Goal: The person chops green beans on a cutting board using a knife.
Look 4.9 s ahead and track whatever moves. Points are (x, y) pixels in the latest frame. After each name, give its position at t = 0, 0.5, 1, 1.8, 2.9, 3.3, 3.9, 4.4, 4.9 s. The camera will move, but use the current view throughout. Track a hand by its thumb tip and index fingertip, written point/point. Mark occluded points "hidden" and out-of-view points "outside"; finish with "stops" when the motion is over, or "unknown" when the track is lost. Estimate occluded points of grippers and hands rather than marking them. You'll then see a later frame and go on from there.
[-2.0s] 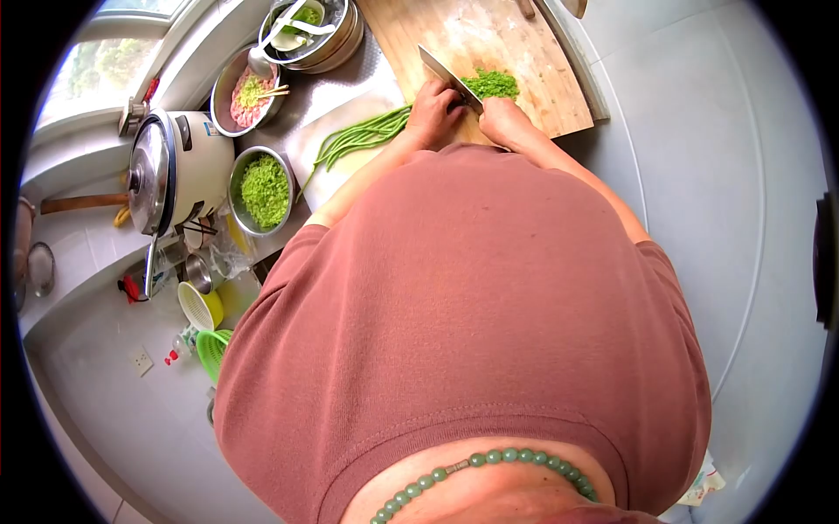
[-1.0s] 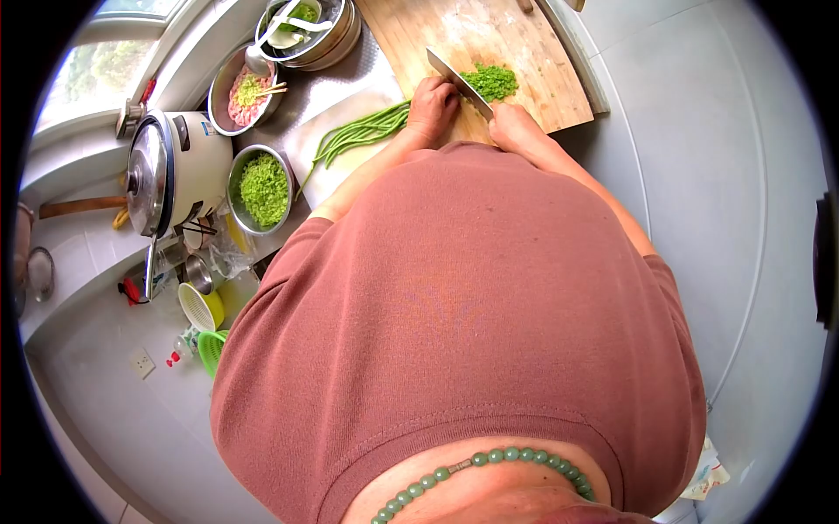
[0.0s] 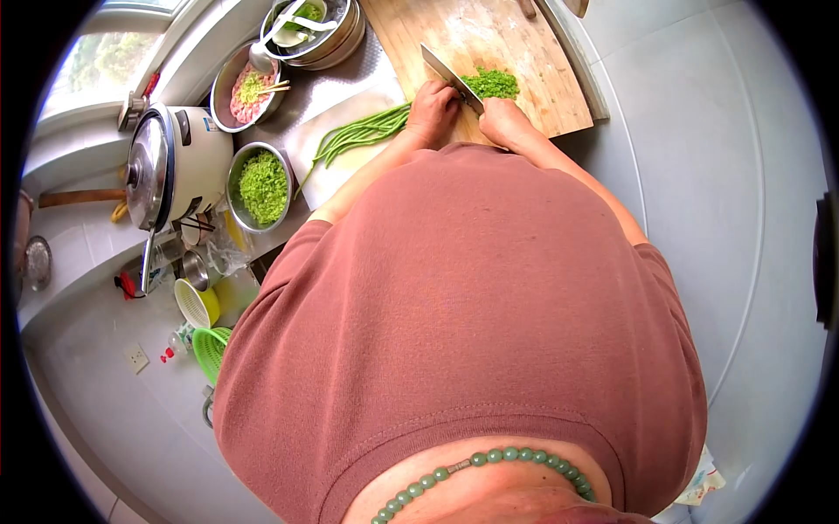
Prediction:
left hand: (455, 104)/(455, 96) (454, 103)/(455, 95) (455, 106)/(455, 97) (446, 84)/(450, 79) (404, 99)/(407, 99) (402, 103)/(405, 99) (418, 118)/(420, 113) (418, 110)/(419, 107) (409, 114)/(408, 113)

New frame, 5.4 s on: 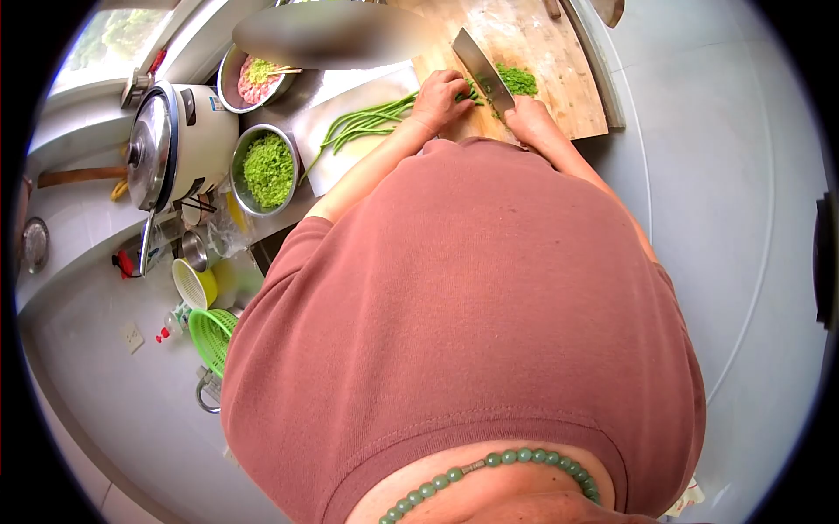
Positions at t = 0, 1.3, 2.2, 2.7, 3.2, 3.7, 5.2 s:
left hand: (468, 102)/(466, 93) (421, 138)/(403, 92) (454, 112)/(453, 99) (467, 93)/(466, 85) stops
right hand: (512, 109)/(508, 110) (510, 117)/(510, 116) (511, 120)/(510, 119) (505, 122)/(508, 118) (505, 120)/(507, 116) (500, 120)/(500, 113) (493, 114)/(495, 114)

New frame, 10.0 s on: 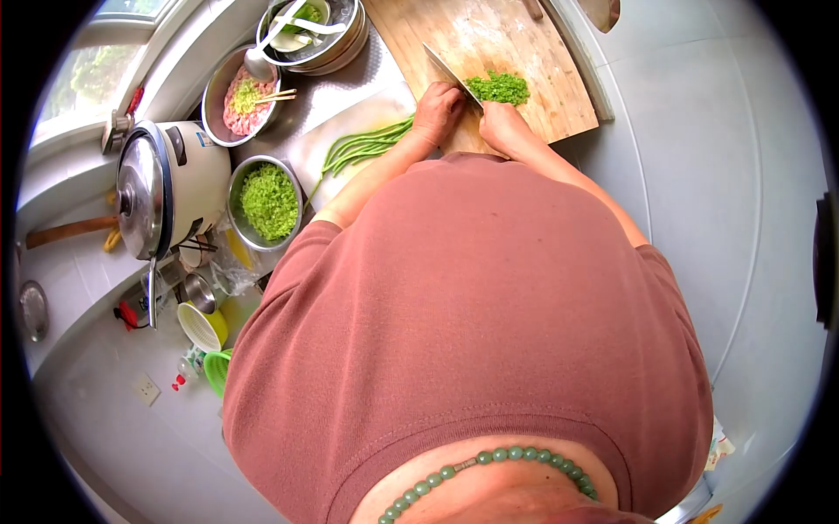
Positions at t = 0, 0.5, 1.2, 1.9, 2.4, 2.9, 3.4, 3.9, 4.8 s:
steel kitchen cleaver: (455, 77) (458, 79) (456, 80) (461, 80) (458, 83) (453, 74) (464, 86) (450, 76) (466, 90)
right hand: (484, 115)/(483, 114) (486, 115)/(485, 113) (488, 118)/(486, 118) (490, 115)/(488, 112) (489, 120)/(488, 118) (481, 108)/(481, 107) (494, 122)/(492, 118) (481, 113)/(481, 113) (497, 127)/(496, 124)

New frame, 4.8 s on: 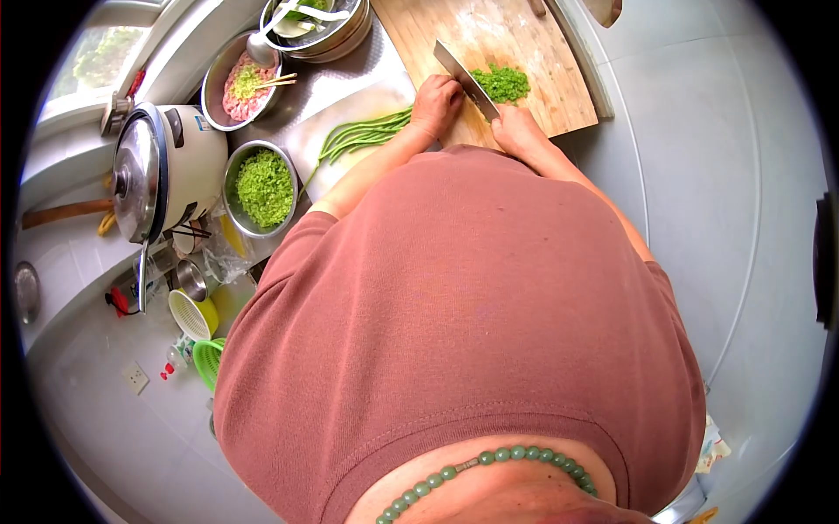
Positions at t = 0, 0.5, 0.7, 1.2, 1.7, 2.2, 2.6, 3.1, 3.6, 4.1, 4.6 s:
steel kitchen cleaver: (467, 81) (455, 75) (455, 74) (460, 75) (470, 87) (462, 78) (492, 77) (520, 72) (523, 75) (521, 73) (514, 68)
bunch of long green beans: (389, 124) (390, 125) (390, 126) (390, 125) (389, 126) (390, 126) (412, 114) (439, 99) stops
left hand: (458, 96)/(459, 91) (458, 98)/(460, 89) (459, 99)/(460, 90) (458, 98)/(459, 93) (458, 98)/(458, 93) (458, 103)/(460, 95) (477, 100)/(483, 93) (510, 89)/(512, 83) stops
right hand: (496, 118)/(495, 116) (483, 111)/(482, 110) (484, 110)/(484, 109) (488, 109)/(486, 105) (500, 127)/(498, 124) (494, 115)/(490, 113) (517, 113)/(515, 111) (541, 112)/(539, 112) (542, 115)/(540, 115) (537, 115)/(535, 114) (533, 111)/(530, 109)

